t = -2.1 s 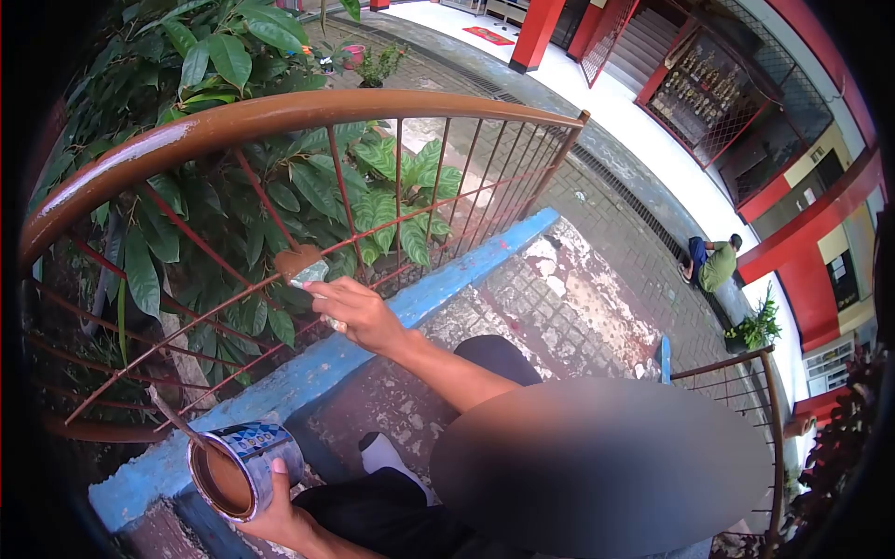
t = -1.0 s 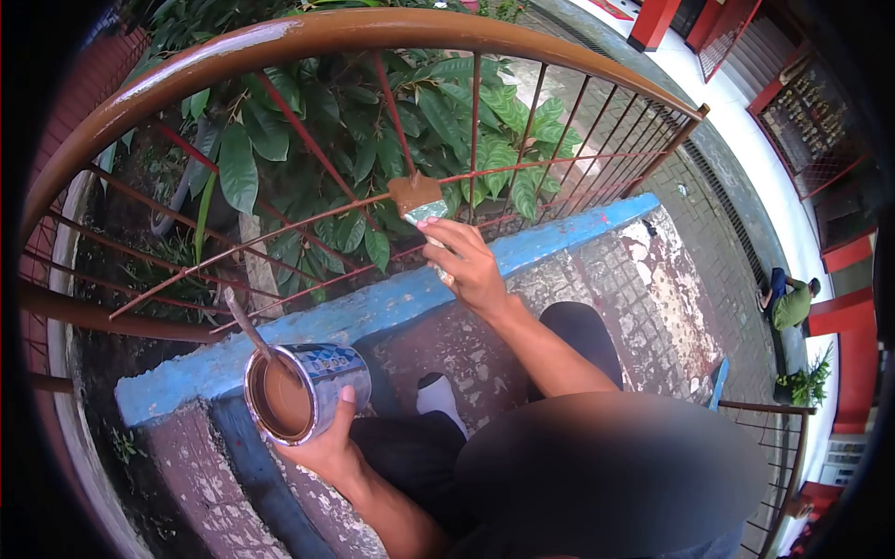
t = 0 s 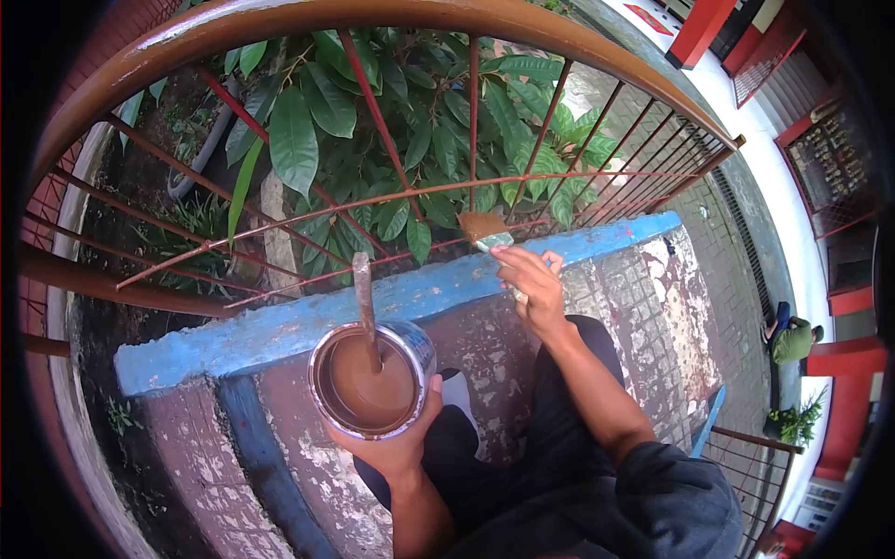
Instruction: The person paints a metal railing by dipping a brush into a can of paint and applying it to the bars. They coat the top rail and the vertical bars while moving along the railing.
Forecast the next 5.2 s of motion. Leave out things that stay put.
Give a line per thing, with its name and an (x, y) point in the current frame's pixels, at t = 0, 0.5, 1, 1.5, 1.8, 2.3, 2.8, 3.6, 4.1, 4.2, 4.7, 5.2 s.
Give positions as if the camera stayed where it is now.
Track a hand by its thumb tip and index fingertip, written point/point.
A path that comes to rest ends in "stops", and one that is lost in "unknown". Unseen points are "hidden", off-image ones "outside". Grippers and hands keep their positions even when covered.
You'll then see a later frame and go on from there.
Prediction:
paintbrush with brown bristles: (492, 242) (555, 185) (517, 170) (525, 228) (539, 170) (524, 233) (544, 169) (559, 187) (554, 203) (556, 209) (577, 184) (573, 206)
blue can of brown paint: (373, 376) (370, 352) (450, 302) (542, 362) (563, 393) (553, 414) (569, 418) (603, 414) (594, 412) (594, 410) stops
left hand: (437, 383)/(339, 354) (475, 404)/(306, 285) (534, 312)/(376, 244) (606, 357)/(479, 345) (616, 381)/(506, 381) (604, 399)/(497, 408) (617, 408)/(519, 417) (640, 408)/(560, 410) (630, 406)/(551, 406) (629, 404)/(552, 405) (633, 409)/(561, 403) (630, 405)/(558, 395)
right hand: (510, 282)/(502, 275) (561, 246)/(556, 227) (536, 209)/(525, 193) (554, 266)/(546, 260) (562, 201)/(557, 197) (542, 270)/(537, 263) (568, 209)/(564, 196) (582, 210)/(573, 202) (568, 246)/(565, 233) (570, 250)/(566, 239) (608, 201)/(593, 194) (585, 241)/(583, 232)

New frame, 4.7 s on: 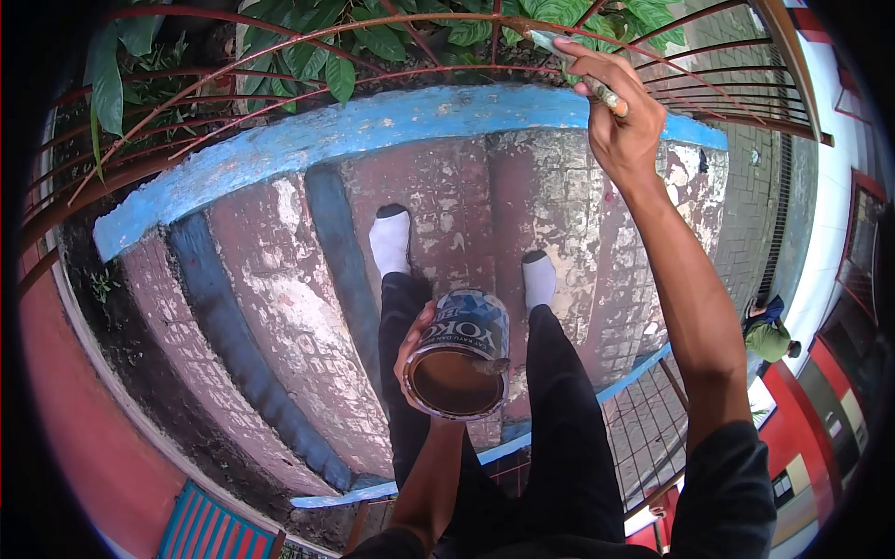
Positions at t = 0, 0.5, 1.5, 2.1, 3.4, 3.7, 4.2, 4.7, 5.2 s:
paintbrush with brown bristles: (554, 46) (546, 74) (565, 54) (575, 54) (673, 288) (642, 204) (611, 71) (607, 62) (582, 95)
blue can of brown paint: (459, 358) (452, 356) (461, 354) (478, 359) (704, 449) (672, 464) (528, 354) (615, 331) (620, 316)
left hand: (509, 372)/(413, 335) (504, 368)/(406, 330) (508, 377)/(416, 327) (519, 380)/(438, 326) (711, 467)/(707, 399) (687, 479)/(660, 394) (604, 391)/(457, 302) (673, 365)/(550, 278) (671, 359)/(571, 258)
right hand: (601, 89)/(574, 69) (550, 127)/(546, 116) (582, 104)/(570, 88) (590, 102)/(583, 83) (672, 312)/(666, 309) (645, 229)/(638, 236) (616, 91)/(610, 101) (613, 82)/(604, 95) (592, 106)/(584, 119)

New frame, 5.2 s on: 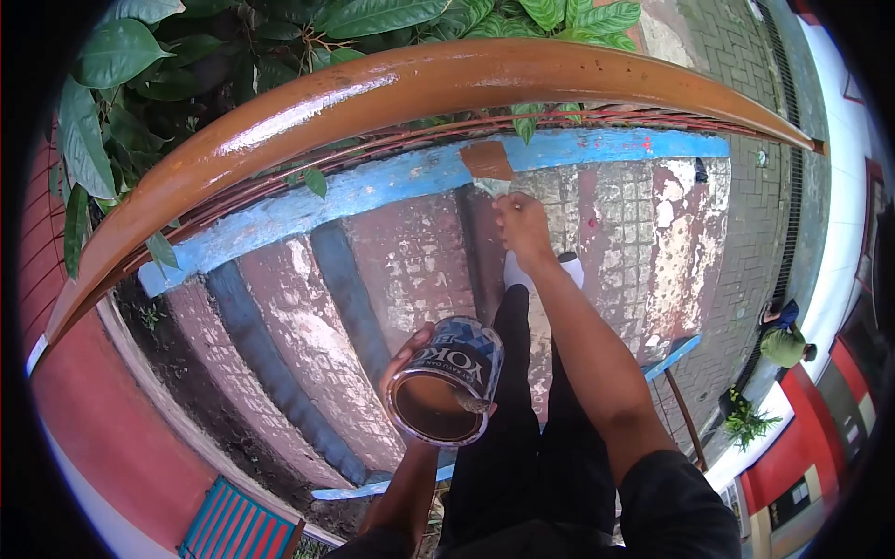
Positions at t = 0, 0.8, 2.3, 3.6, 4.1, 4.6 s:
paintbrush with brown bristles: (492, 182) (502, 159) (549, 178) (587, 153) (569, 171) (601, 148)
blue can of brown paint: (445, 383) (458, 376) (477, 369) (519, 377) (562, 383) (594, 383)
left hand: (503, 410)/(405, 353) (505, 404)/(418, 345) (523, 396)/(440, 338) (565, 404)/(487, 348) (599, 407)/(527, 350) (628, 407)/(565, 357)
right hand: (500, 192)/(496, 202) (500, 180)/(499, 192) (553, 192)/(549, 203) (588, 171)/(580, 181) (573, 188)/(568, 200) (606, 164)/(598, 173)

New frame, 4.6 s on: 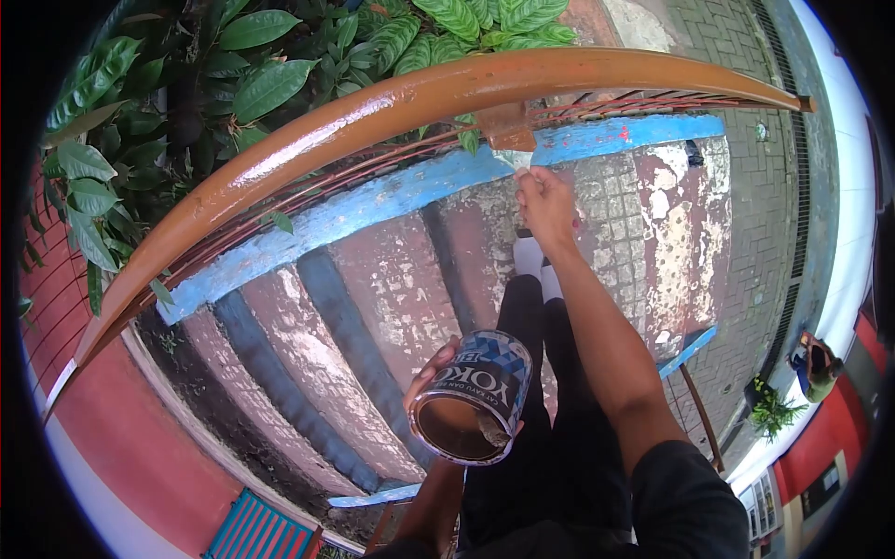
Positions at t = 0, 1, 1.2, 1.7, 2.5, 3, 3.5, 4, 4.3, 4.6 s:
paintbrush with brown bristles: (515, 154) (515, 160) (543, 154) (550, 157) (553, 150) (549, 147) (570, 142) (588, 139) (563, 149) (581, 161)
blue can of brown paint: (471, 398) (442, 368) (432, 364) (425, 346) (525, 333) (553, 362) (558, 362) (564, 356) (570, 350) (569, 345)
left hand: (526, 425)/(427, 372) (487, 400)/(403, 335) (409, 366)/(408, 336) (393, 345)/(402, 315) (572, 357)/(490, 307) (591, 379)/(523, 338) (577, 366)/(536, 341) (584, 358)/(542, 334) (588, 351)/(550, 328) (578, 350)/(547, 325)
right hand: (520, 170)/(516, 179) (516, 174)/(513, 188) (544, 164)/(536, 176) (547, 171)/(540, 176) (559, 167)/(554, 178) (557, 160)/(554, 172) (574, 155)/(568, 164) (594, 153)/(590, 162) (575, 164)/(571, 172) (590, 175)/(586, 184)

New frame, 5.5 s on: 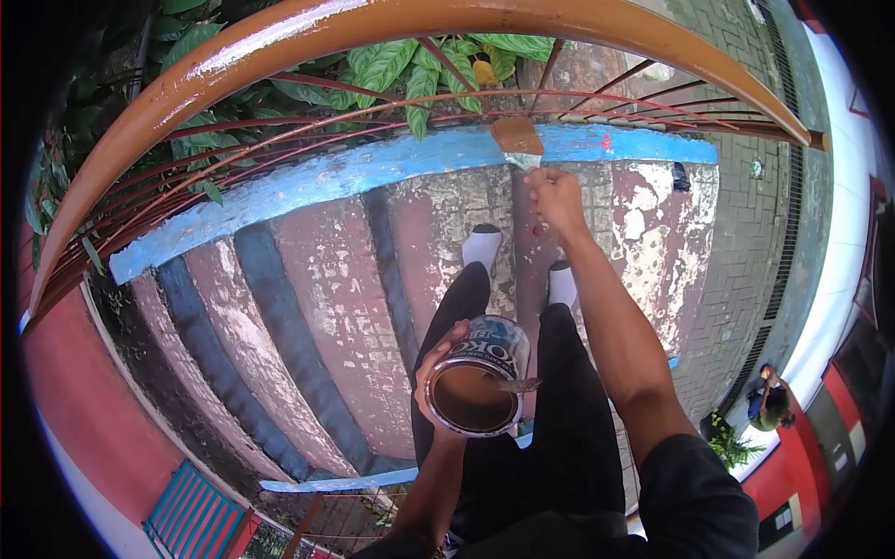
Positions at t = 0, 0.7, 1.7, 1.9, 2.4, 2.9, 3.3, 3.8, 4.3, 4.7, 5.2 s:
paintbrush with brown bristles: (523, 155) (543, 135) (573, 131) (610, 132) (620, 132) (570, 118) (569, 131) (570, 136) (597, 122) (597, 213) (663, 389)
blue can of brown paint: (477, 377) (495, 378) (505, 368) (501, 367) (502, 367) (500, 364) (499, 362) (512, 366) (519, 376) (533, 391) (614, 532)
left hand: (519, 402)/(445, 345) (495, 377)/(472, 347) (482, 368)/(481, 335) (483, 367)/(479, 334) (488, 367)/(479, 334) (479, 364)/(475, 331) (480, 361)/(474, 329) (496, 369)/(485, 334) (502, 378)/(496, 346) (563, 416)/(505, 359) (632, 537)/(625, 508)
right hand: (531, 172)/(525, 181) (552, 151)/(545, 164) (581, 149)/(574, 159) (611, 146)/(603, 155) (619, 149)/(611, 157) (579, 135)/(573, 146) (571, 146)/(564, 154) (578, 153)/(572, 164) (604, 145)/(594, 153) (596, 220)/(603, 230) (661, 393)/(653, 400)

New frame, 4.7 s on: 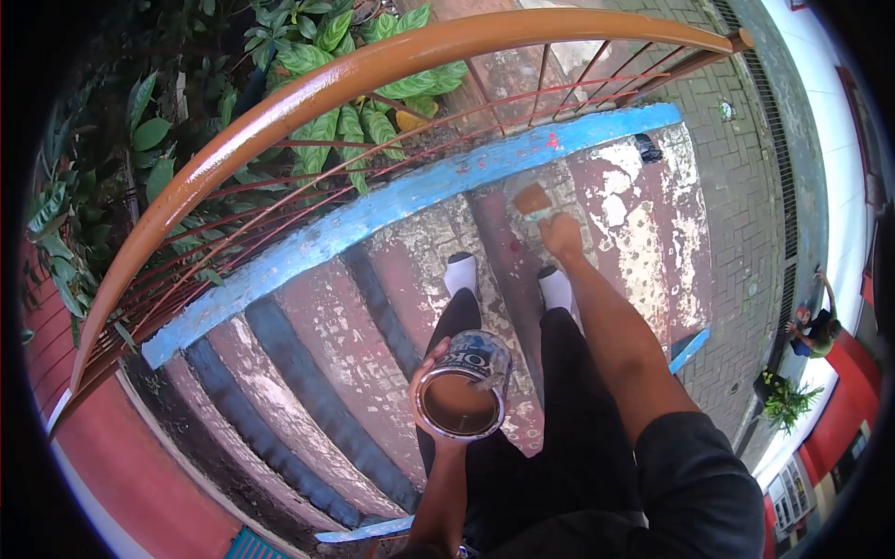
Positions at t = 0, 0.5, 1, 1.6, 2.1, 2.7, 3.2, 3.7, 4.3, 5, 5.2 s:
paintbrush with brown bristles: (538, 211) (671, 365) (716, 382) (720, 319) (684, 243) (522, 121) (523, 122) (540, 120) (555, 113) (560, 111) (556, 134)
blue can of brown paint: (463, 387) (531, 518) outside outside (335, 514) (331, 316) (382, 314) (389, 281) (417, 256) (565, 310) (615, 333)
left hand: (506, 408)/(426, 360) (580, 528)/(512, 488) outside outside outside/(248, 433) (414, 355)/(280, 271) (462, 345)/(329, 271) (466, 312)/(334, 242) (501, 284)/(366, 218) (628, 318)/(501, 281) (669, 333)/(557, 309)
right hand: (538, 218)/(552, 225) (670, 369)/(665, 379) (712, 387)/(703, 398) (722, 331)/(710, 339) (693, 266)/(688, 271) (521, 133)/(519, 139) (527, 133)/(524, 140) (544, 131)/(541, 140) (557, 123)/(555, 131) (570, 121)/(570, 131) (563, 142)/(566, 152)

